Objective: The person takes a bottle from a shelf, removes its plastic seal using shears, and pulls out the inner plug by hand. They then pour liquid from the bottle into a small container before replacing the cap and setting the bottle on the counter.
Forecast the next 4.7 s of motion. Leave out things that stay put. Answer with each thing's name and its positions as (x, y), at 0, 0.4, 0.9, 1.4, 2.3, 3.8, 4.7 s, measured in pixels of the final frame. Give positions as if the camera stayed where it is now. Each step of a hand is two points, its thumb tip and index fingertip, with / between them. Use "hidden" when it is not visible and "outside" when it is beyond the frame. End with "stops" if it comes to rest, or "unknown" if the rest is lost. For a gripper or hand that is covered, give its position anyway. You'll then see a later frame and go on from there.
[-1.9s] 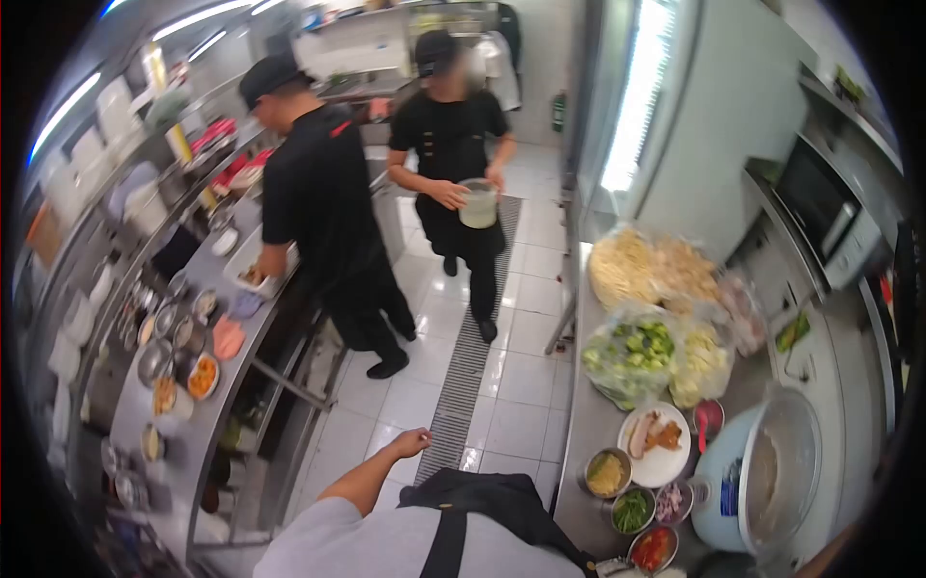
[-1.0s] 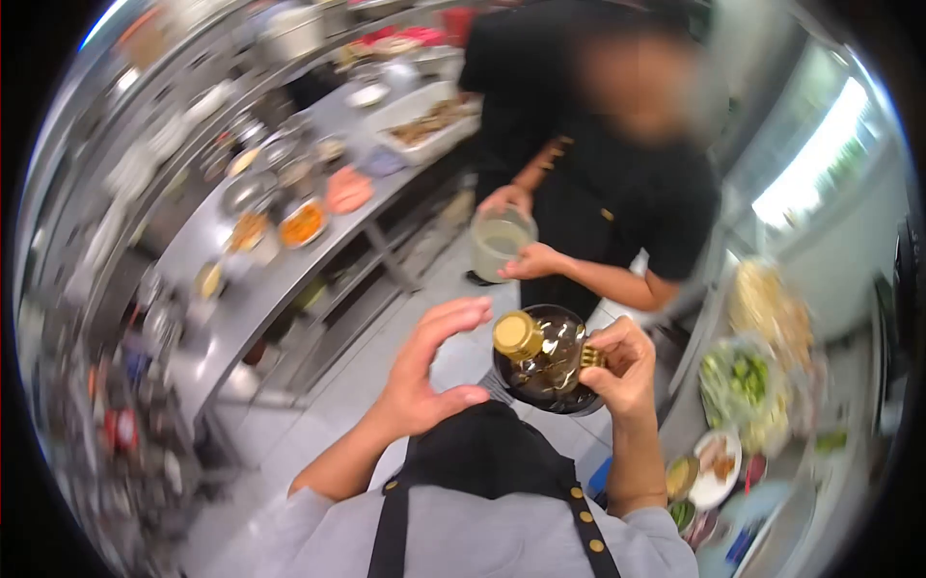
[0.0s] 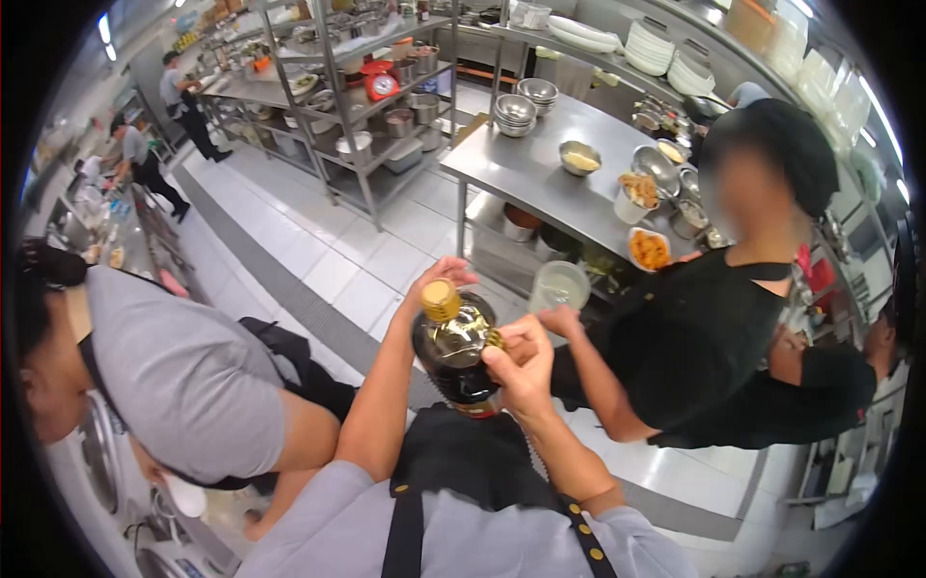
dark sauce bottle with gold cap: (459, 351) (423, 319) (468, 248) (458, 142) (404, 67) (544, 46) (587, 64)
left hand: (441, 259)/(462, 266) (435, 323)/(451, 329) (410, 368)/(403, 370) (432, 241)/(434, 244) (394, 71)/(393, 71) (537, 54)/(542, 57) (583, 69)/(586, 73)
right hand: (484, 350)/(501, 334) (423, 345)/(432, 326) (470, 279)/(468, 259) (466, 151)/(476, 149) (416, 70)/(409, 79) (549, 56)/(548, 60) (590, 63)/(595, 60)

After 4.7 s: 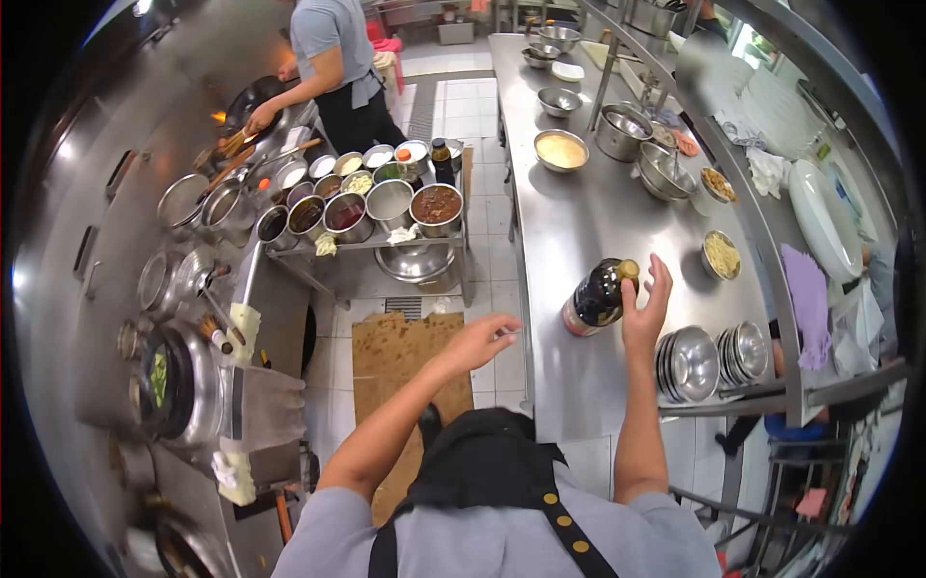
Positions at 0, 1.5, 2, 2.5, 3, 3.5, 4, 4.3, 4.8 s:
left hand: (512, 335)/(517, 322) (619, 290)/(633, 276) (621, 293)/(632, 279) (610, 270)/(624, 256) (616, 257)/(624, 242) (560, 220)/(568, 207) stops
right hand: (630, 279)/(654, 255) (616, 272)/(625, 268) (615, 275)/(626, 273) (610, 288)/(641, 272) (625, 283)/(651, 263) (645, 44)/(649, 27) (680, 3)/(697, 4) outside/(688, 3) (707, 5)/(709, 5)

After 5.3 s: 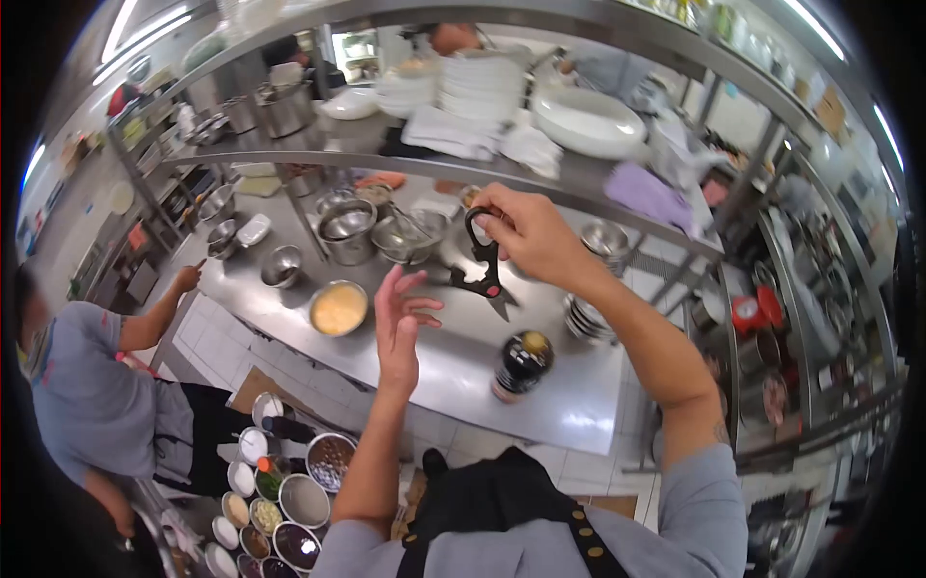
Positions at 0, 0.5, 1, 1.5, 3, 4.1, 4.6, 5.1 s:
dark sauce bottle with gold cap: (521, 364) (521, 364) (521, 364) (521, 364) (540, 385) (541, 387) (539, 397) (534, 389)
black-handled kitchen shears: (485, 275) (659, 393) (609, 389) (621, 391) (551, 406) (553, 409) (565, 385) (574, 393)
left hand: (403, 304)/(409, 278) (593, 397)/(606, 417) (606, 392)/(612, 398) (543, 350)/(551, 317) (553, 385)/(545, 364) stops
right hand: (481, 213)/(477, 210) (689, 358)/(686, 349) (649, 398)/(648, 377) (615, 396)/(614, 392) (587, 433)/(582, 405) (589, 434)/(585, 406) (590, 416)/(591, 396) (595, 415)/(598, 398)

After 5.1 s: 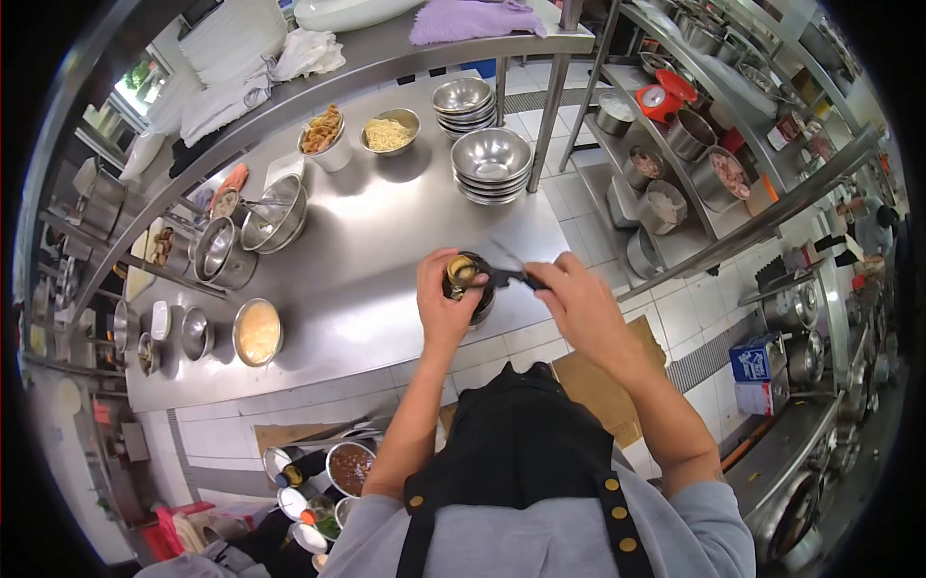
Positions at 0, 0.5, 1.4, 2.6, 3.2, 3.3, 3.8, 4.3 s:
dark sauce bottle with gold cap: (469, 288) (468, 282) (461, 285) (458, 271) (455, 274) (450, 275) (441, 279) (447, 273)
black-handled kitchen shears: (506, 275) (481, 310) (538, 231) (552, 254) (527, 239) (518, 228) (492, 275) (481, 303)
left hand: (484, 278)/(461, 257) (482, 273)/(451, 259) (469, 273)/(445, 254) (434, 258)/(421, 248) (436, 257)/(409, 241) (443, 259)/(416, 238) (445, 285)/(428, 237) (457, 273)/(429, 245)
right hand: (544, 288)/(536, 266) (535, 321)/(510, 288) (557, 260)/(555, 242) (553, 260)/(547, 251) (524, 252)/(522, 246) (517, 243)/(516, 233) (529, 278)/(503, 251) (529, 308)/(488, 273)

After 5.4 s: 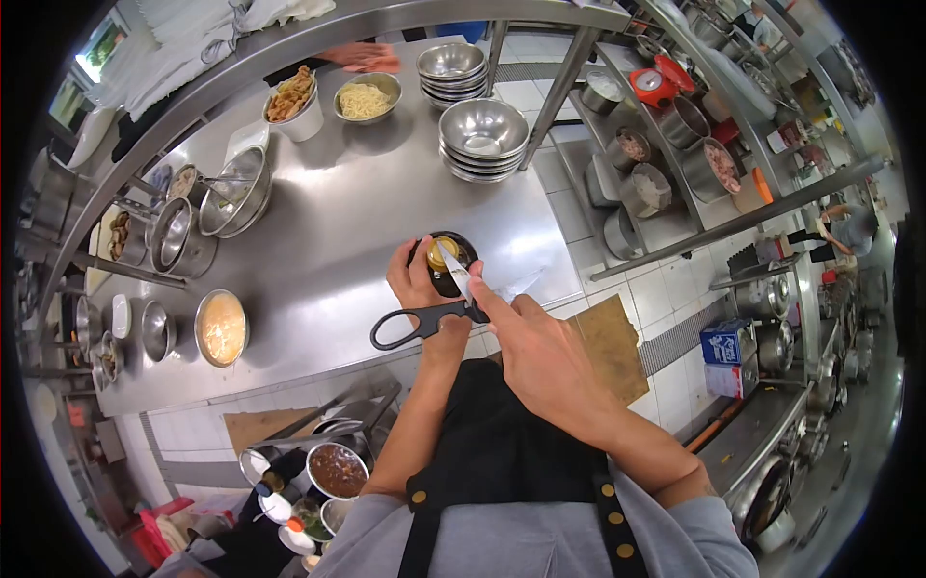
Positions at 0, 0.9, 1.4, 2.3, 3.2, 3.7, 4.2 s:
dark sauce bottle with gold cap: (450, 264) (448, 279) (456, 287) (475, 274) (448, 276) (471, 262) (463, 272)
black-handled kitchen shears: (460, 308) (497, 253) (486, 253) stops
clear plastic bottle seal: hidden hidden hidden (443, 285) (397, 275) (442, 229) hidden
left hand: (480, 263)/(430, 237) (459, 288)/(429, 232) (463, 282)/(439, 233) (455, 282)/(434, 278) (396, 258)/(399, 272) (447, 217)/(442, 216) (482, 281)/(427, 222)
right hand: (513, 335)/(484, 275) (511, 262)/(510, 240) (476, 257)/(461, 243) (474, 282)/(478, 226) (447, 299)/(443, 229) (478, 259)/(478, 218) (477, 238)/(469, 229)

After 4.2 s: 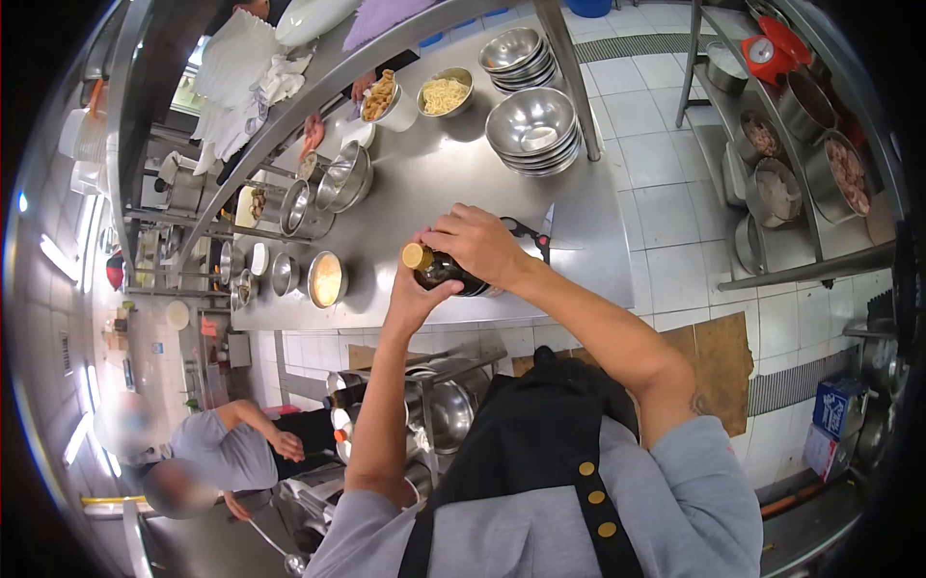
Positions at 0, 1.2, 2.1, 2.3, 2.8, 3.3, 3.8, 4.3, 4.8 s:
dark sauce bottle with gold cap: (446, 272) (436, 257) (411, 288) (416, 271) (407, 285) (433, 277) (428, 273) (449, 292) hidden
clear plastic bottle seal: hidden (418, 276) (423, 257) (410, 275) (413, 284) (471, 364) (623, 365) hidden hidden
left hand: (457, 282)/(424, 225) (456, 273)/(415, 225) (408, 243)/(413, 227) (410, 225)/(400, 221) (392, 259)/(402, 230) (428, 232)/(402, 233) (412, 261)/(410, 222) (511, 328)/(511, 310) (643, 458)/(651, 462)
right hand: (446, 245)/(438, 237) (432, 281)/(431, 279) (436, 266)/(439, 262) (426, 286)/(426, 285) (426, 310)/(429, 307) (481, 374)/(483, 370) (627, 356)/(623, 355) (679, 362)/(685, 356) (677, 558)/(676, 551)

